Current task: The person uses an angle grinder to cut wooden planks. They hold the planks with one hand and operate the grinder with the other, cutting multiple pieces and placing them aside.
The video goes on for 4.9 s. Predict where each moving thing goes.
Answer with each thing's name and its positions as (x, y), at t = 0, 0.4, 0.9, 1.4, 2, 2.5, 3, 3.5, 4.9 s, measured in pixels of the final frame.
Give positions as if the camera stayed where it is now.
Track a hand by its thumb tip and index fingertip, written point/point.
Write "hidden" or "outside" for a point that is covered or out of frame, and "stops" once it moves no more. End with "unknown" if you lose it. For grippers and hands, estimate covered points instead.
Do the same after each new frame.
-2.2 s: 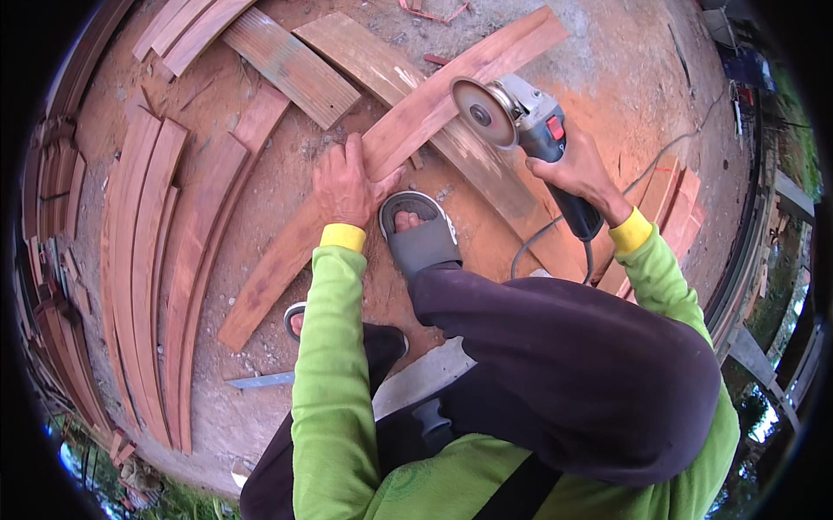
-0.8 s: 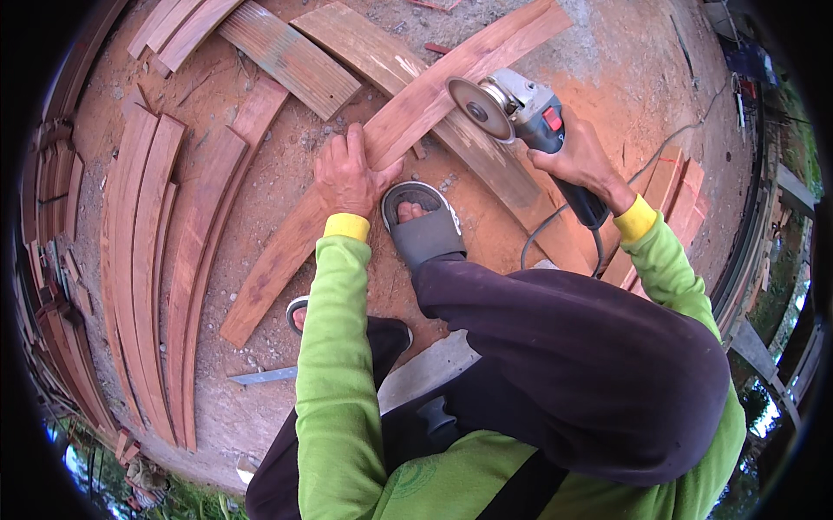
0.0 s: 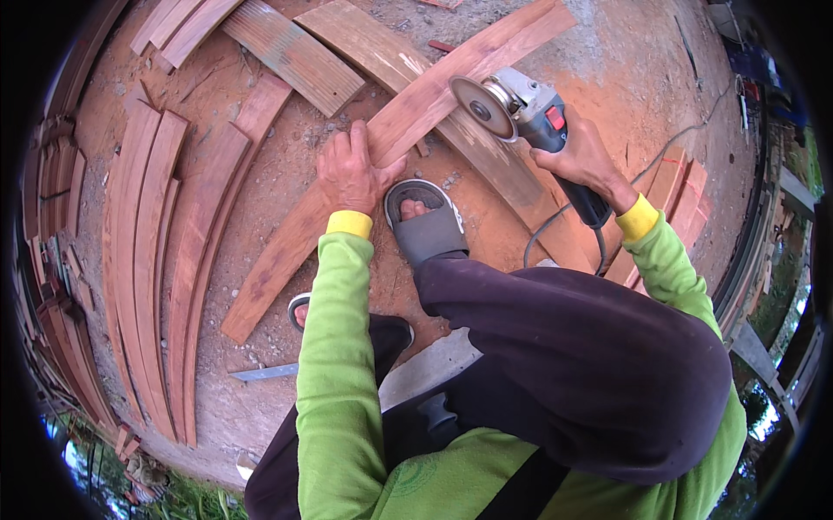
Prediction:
angle grinder: (536, 121) (536, 122) (535, 121) (532, 119) (530, 117) (528, 115) (527, 114) (526, 110) (523, 105)
right hand: (539, 151)/(550, 112) (538, 151)/(549, 110) (536, 150)/(549, 115) (537, 148)/(546, 113) (537, 149)/(549, 116) (535, 147)/(548, 113) (532, 146)/(548, 118) (532, 141)/(546, 111) (527, 138)/(542, 106)

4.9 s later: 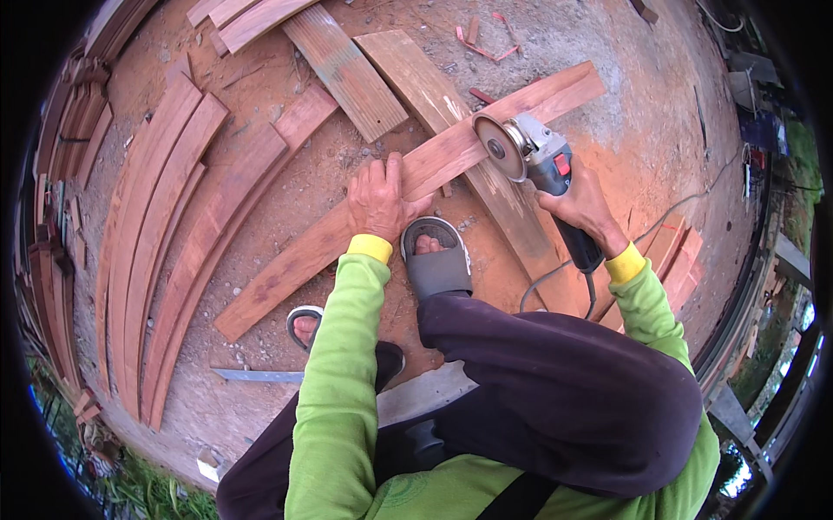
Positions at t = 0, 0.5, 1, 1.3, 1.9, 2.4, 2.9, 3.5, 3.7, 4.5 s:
light reddish wooden plank: hidden (408, 175) (407, 174) (408, 174) (409, 174) (409, 174) (409, 174) (408, 173) (408, 174) (348, 224)
right hand: (543, 194)/(560, 165) (540, 189)/(559, 164) (539, 187)/(558, 164) (538, 187)/(557, 165) (538, 184)/(555, 161) (537, 180)/(554, 157) (533, 178)/(551, 153) (535, 179)/(546, 149) (535, 178)/(548, 149) (536, 180)/(556, 158)

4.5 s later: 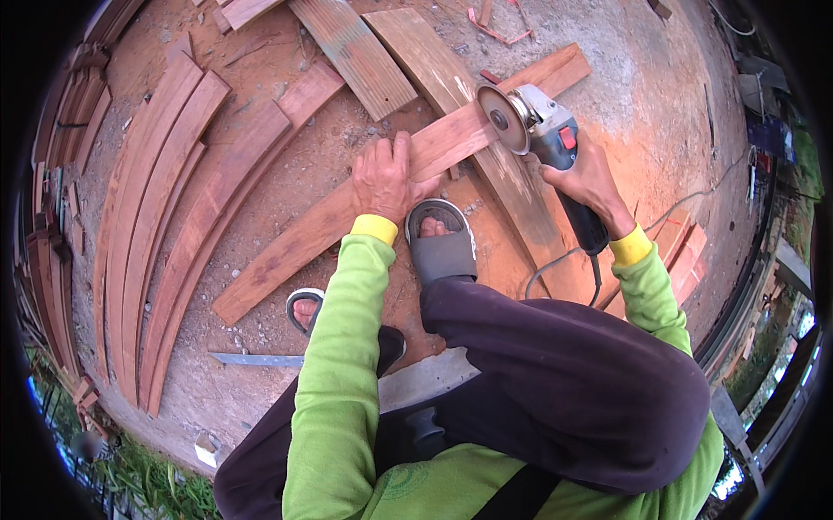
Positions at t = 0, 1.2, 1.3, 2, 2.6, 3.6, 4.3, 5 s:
angle grinder: (551, 138) (594, 147) (598, 147) (629, 153) (631, 153) (636, 160) (625, 150) hidden
light reddish wooden plank: (351, 204) (348, 196) (346, 194) outside outside outside stops
short wooden offcuts: (549, 75) (549, 75) (549, 75) (549, 75) (549, 75) (556, 82) (396, 133) (201, 375)
left hand: (431, 180)/(405, 138) (339, 236)/(318, 187) (340, 234)/(319, 184) (405, 49)/outside (192, 61)/(175, 59) (506, 136)/(480, 90) (338, 176)/(328, 136) (250, 396)/(232, 405)
right hand: (545, 166)/(565, 145) (586, 168)/(605, 155) (587, 168)/(607, 155) (613, 170)/(630, 163) (617, 172)/(632, 165) (619, 175)/(634, 169) (614, 164)/(628, 155) unknown

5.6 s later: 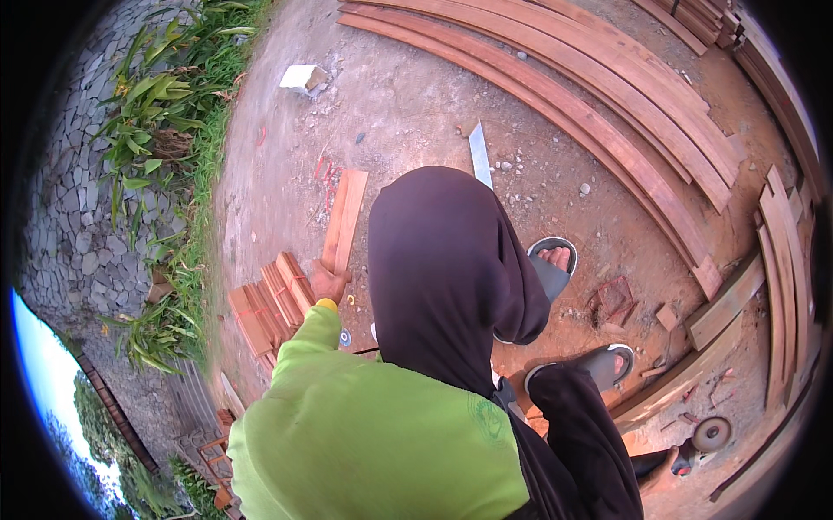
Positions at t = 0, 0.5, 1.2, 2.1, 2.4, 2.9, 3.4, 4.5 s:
angle grinder: hidden hidden hidden (652, 485) (645, 496) (644, 490) (650, 486) (653, 466)
short wooden offcuts: (344, 224) (362, 238) hidden hidden hidden hidden hidden hidden
long dark reddish wooden plank: (566, 101) (566, 101) (566, 101) (583, 139) (637, 240) (626, 275) (631, 303) (648, 342)
left hand: (348, 272)/(324, 262) (361, 280)/(341, 264) (471, 115)/(482, 82) (561, 136)/(593, 115) (623, 242)/(663, 221) (607, 265)/(643, 246) (618, 300)/(653, 282) (642, 345)/(663, 335)

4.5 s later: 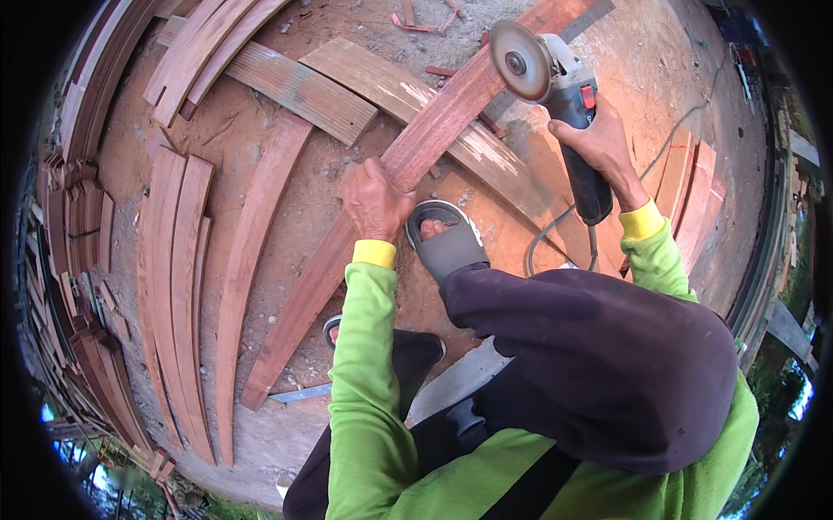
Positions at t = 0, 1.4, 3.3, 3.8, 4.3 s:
angle grinder: (568, 99) (547, 132) stops
right hand: (556, 122)/(572, 102) (551, 162)/(564, 129) (550, 163)/(561, 127) stops

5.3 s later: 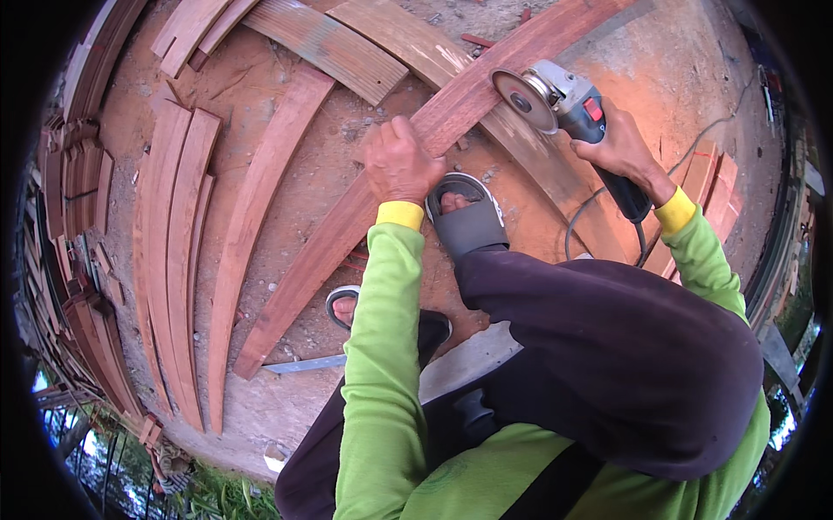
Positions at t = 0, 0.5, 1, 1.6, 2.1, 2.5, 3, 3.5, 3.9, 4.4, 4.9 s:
angle grinder: (575, 112) (575, 111) (574, 110) (573, 108) (570, 107) (571, 103) (569, 104) (568, 100) (568, 100) (566, 98) (560, 89)
right hand: (579, 141)/(588, 107) (577, 142)/(587, 106) (576, 140)/(585, 104) (576, 138)/(581, 99) (574, 137)/(584, 103) (573, 135)/(582, 99) (570, 135)/(586, 106) (570, 133)/(580, 101) (568, 132)/(581, 103) (567, 132)/(580, 101) (561, 121)/(569, 92)

